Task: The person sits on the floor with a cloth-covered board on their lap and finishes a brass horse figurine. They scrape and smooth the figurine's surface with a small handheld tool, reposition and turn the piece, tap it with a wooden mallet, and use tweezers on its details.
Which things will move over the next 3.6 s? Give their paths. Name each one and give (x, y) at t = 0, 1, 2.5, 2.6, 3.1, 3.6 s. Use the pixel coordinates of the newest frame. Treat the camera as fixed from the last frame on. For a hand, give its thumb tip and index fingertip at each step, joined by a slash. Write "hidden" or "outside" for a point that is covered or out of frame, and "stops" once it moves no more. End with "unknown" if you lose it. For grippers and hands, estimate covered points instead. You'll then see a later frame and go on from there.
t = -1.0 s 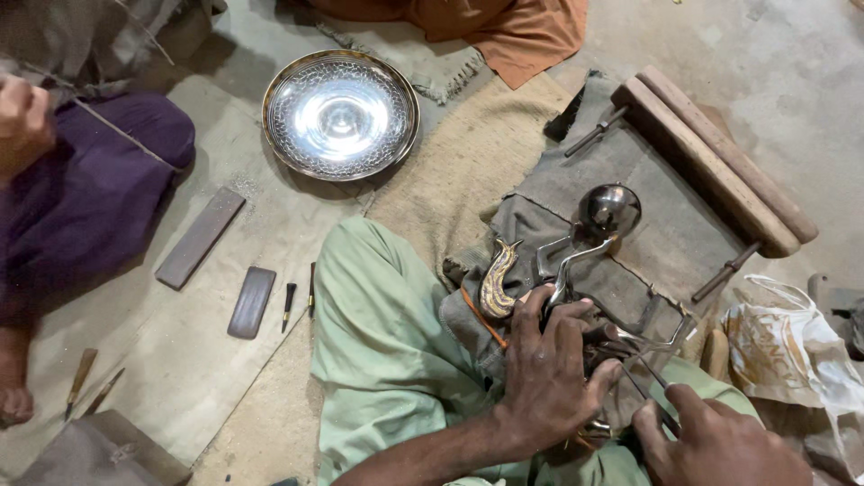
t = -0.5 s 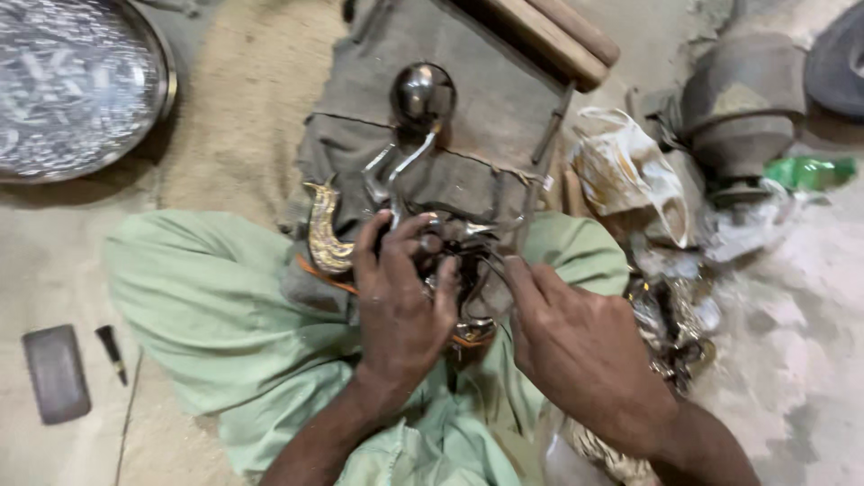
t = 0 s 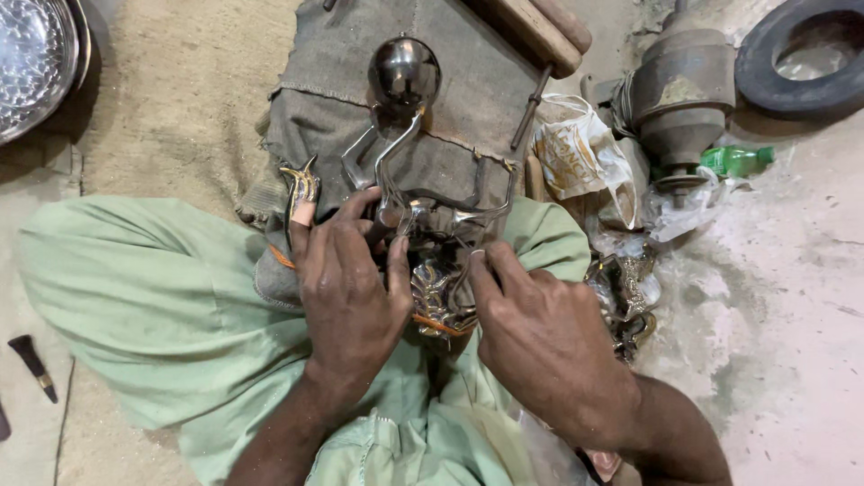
metal tweezer-like divider: (479, 258) (496, 272) (546, 184) (542, 140) (497, 125) (497, 125)
small dark-handled engraving tool: (386, 221) (373, 229) (270, 264) (204, 261) (197, 248) (502, 281)
left hand: (398, 244)/(369, 203) (390, 241)/(360, 199) (342, 245)/(301, 213) (277, 237)/(234, 234) (242, 273)/(212, 251) (482, 322)/(488, 280)
right hand: (502, 312)/(484, 262) (494, 325)/(476, 284) (557, 213)/(537, 189) (552, 165)/(543, 133) (550, 163)/(548, 142) (550, 340)/(587, 308)

